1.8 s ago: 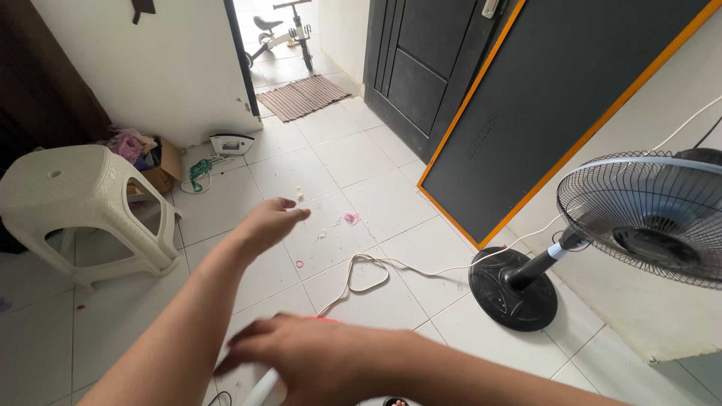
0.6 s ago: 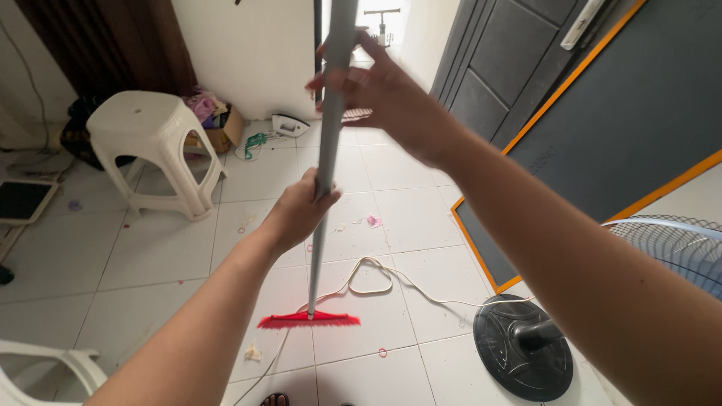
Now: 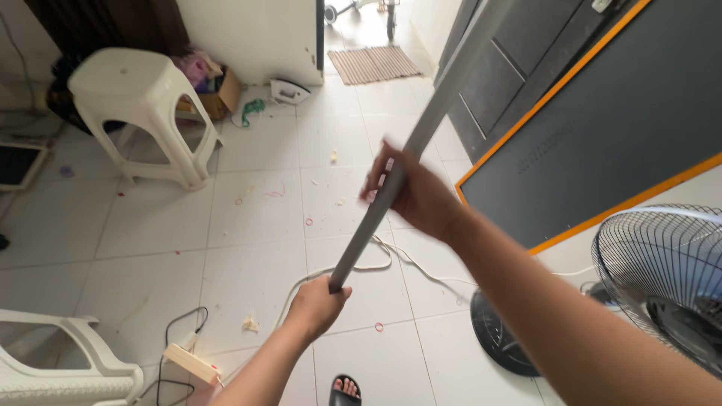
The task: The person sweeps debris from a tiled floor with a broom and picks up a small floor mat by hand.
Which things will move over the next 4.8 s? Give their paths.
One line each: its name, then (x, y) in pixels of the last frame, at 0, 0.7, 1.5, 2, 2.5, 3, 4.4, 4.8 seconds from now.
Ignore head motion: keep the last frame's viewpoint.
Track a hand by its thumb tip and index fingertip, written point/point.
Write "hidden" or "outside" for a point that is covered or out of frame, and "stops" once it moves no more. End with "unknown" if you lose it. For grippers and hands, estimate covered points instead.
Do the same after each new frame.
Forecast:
red broom with gray handle: (363, 235) (368, 212) (390, 151) (360, 180) (408, 125) (376, 196) (273, 182) (337, 100)
left hand: (350, 287)/(337, 290) (378, 233)/(367, 237) (394, 174)/(382, 191) (363, 201)/(359, 205) (403, 148)/(406, 155) (365, 228)/(364, 227) (257, 209)/(260, 218) (326, 136)/(330, 144)
right hand: (390, 143)/(384, 175) (355, 169)/(378, 183) (436, 39)/(453, 67) (361, 128)/(372, 144) (468, 28)/(452, 64) (411, 111)/(429, 128) (294, 123)/(299, 139) (342, 41)/(345, 58)

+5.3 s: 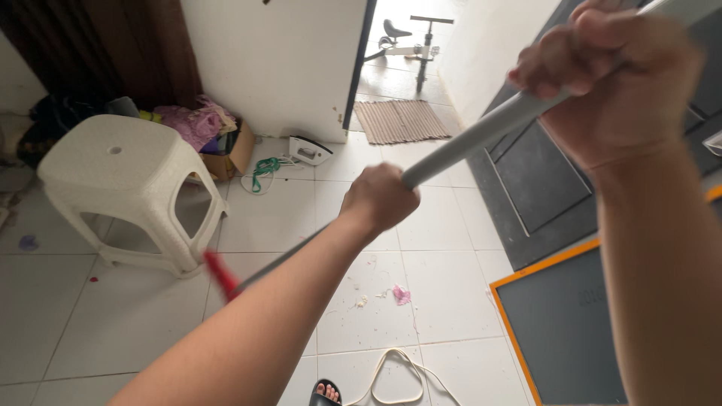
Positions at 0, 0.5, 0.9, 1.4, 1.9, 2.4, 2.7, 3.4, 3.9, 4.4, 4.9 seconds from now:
red broom with gray handle: (420, 171) (310, 280) (386, 198) (406, 152) (384, 184) (335, 229) (380, 178) (395, 122) (378, 144) (417, 69) (412, 86)
left hand: (405, 191)/(404, 199) (280, 309)/(283, 311) (366, 226)/(365, 228) (397, 172)/(394, 172) (378, 212)/(366, 221) (314, 254)/(313, 258) (369, 204)/(369, 211) (390, 156)/(385, 157) (366, 177)/(366, 181) (406, 98)/(402, 111) (395, 118)/(393, 127)
right hand: (595, 42)/(606, 90) (352, 228)/(356, 241) (430, 131)/(427, 139) (437, 91)/(431, 91) (474, 74)/(471, 112) (368, 178)/(367, 187) (405, 122)/(421, 129) (470, 16)/(485, 35) (399, 92)/(408, 96) outside (445, 29)/(453, 33)

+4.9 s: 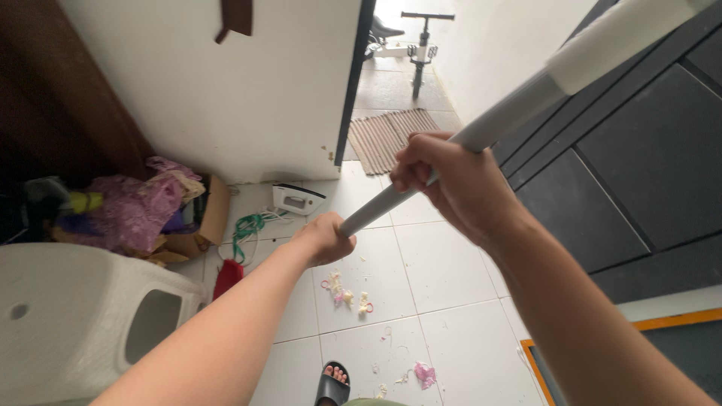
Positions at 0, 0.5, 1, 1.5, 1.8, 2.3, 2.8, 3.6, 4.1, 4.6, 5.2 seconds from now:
red broom with gray handle: (363, 215) (397, 165) (400, 104) (370, 112) (394, 78) (380, 115) (398, 147) (388, 308) (393, 242) (408, 126) (390, 237)
pale yellow scraps: (347, 297) (347, 297) (347, 297) (347, 297) (347, 297) (344, 208) (363, 205) (363, 205) (363, 205) (359, 157) (371, 168)
left hand: (348, 237)/(348, 245) (392, 187)/(388, 200) (397, 141)/(394, 140) (388, 139)/(383, 140) (404, 118)/(399, 128) (394, 140)/(385, 156) (488, 46)/(452, 79) (448, 265)/(423, 259) (446, 194)/(422, 186) (466, 59)/(440, 60) (424, 181)/(423, 191)
right hand: (406, 150)/(421, 166) (418, 98)/(431, 117) outside (351, 53)/(350, 54) outside (352, 41)/(381, 53) (387, 148)/(414, 146) (360, 338)/(365, 348) (375, 267)/(375, 276) (397, 150)/(398, 160) (374, 280)/(368, 286)

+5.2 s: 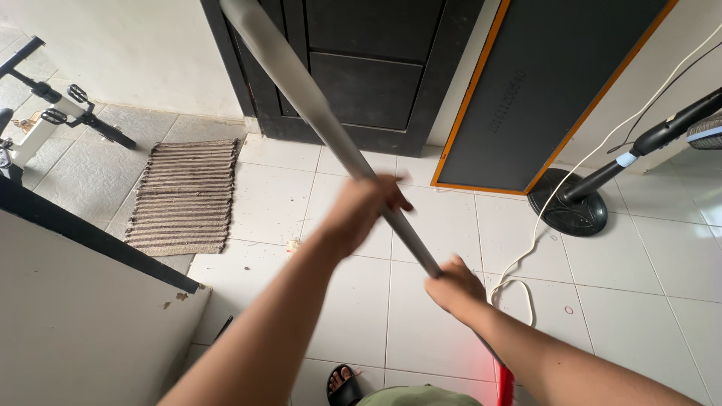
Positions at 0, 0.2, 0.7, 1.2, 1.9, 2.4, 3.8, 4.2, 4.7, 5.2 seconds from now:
red broom with gray handle: (417, 248) (417, 257) (354, 194) (399, 153) (437, 173) (435, 146) (408, 145) (358, 105) (408, 83) (401, 108)
left hand: (397, 179)/(406, 185) (424, 197)/(405, 220) (460, 99)/(428, 88) outside (482, 47)/(471, 75) outside/(437, 27) (421, 79)/(410, 112) outside/(367, 26) outside (413, 31)/(404, 54)
right hand: (437, 283)/(441, 292) (427, 292)/(436, 299) (320, 209)/(323, 214) (393, 185)/(401, 192) (419, 212)/(424, 217) (418, 184)/(420, 190) (409, 178)/(410, 176) (348, 139)/(349, 141) (410, 117)/(412, 120) (403, 139)/(409, 143)

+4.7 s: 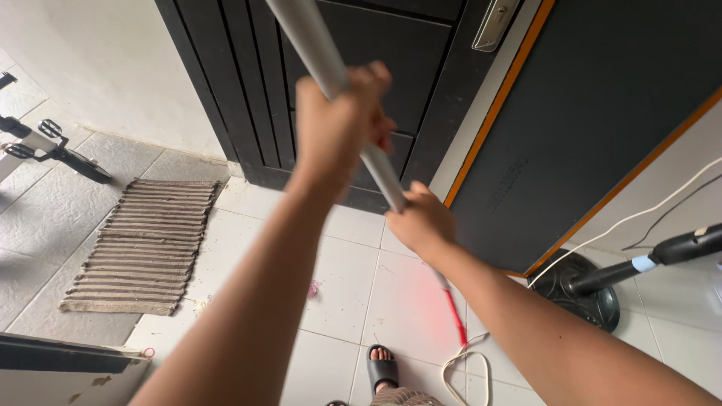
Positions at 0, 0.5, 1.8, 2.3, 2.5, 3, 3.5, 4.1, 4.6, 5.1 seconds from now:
red broom with gray handle: (390, 189) (386, 203) (316, 146) (225, 114) (183, 97) (177, 98) (169, 102) (145, 65) (104, 36) (96, 34)
crumpled pink wrapper: (314, 290) (314, 290) (314, 290) (314, 290) (314, 290) (314, 290) (259, 214) hidden hidden hidden
left hand: (376, 74)/(383, 102) (399, 131)/(386, 159) (294, 83)/(287, 100) (195, 44)/(197, 59) (152, 22)/(156, 32) outside/(89, 24) (119, 15)/(98, 29) outside outside outside
right hand: (396, 214)/(399, 216) (391, 227)/(399, 231) (331, 177)/(333, 178) (243, 151)/(245, 150) (196, 130)/(197, 127) (215, 132)/(220, 132) (194, 144)/(202, 149) (159, 106)/(161, 112) (121, 80)/(123, 88) (57, 18)/(64, 27)

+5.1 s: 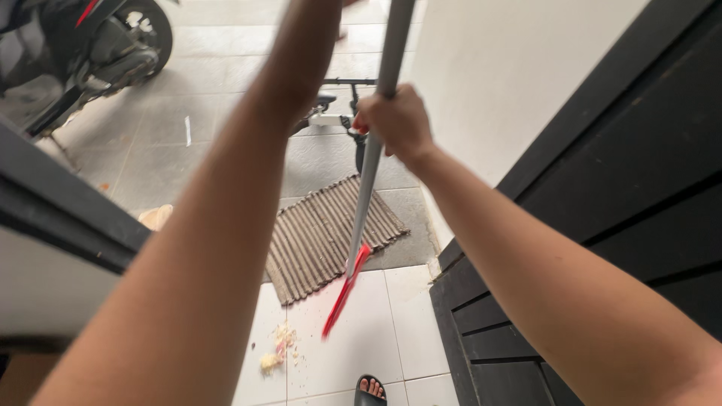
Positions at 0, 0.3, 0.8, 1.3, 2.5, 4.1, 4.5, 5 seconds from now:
red broom with gray handle: (371, 164) (332, 215) (313, 301) outside (512, 278) (394, 91) (395, 107) (345, 106)
left hand: outside (357, 183)/(352, 170) (322, 334)/(311, 351) outside (489, 263)/(479, 264) (388, 124)/(382, 123) (397, 145)/(392, 150) (358, 134)/(358, 138)
right hand: (366, 112)/(360, 124) (344, 136)/(335, 150) (320, 206)/(326, 220) (341, 337)/(363, 356) outside outside outside (333, 23)/(346, 24)

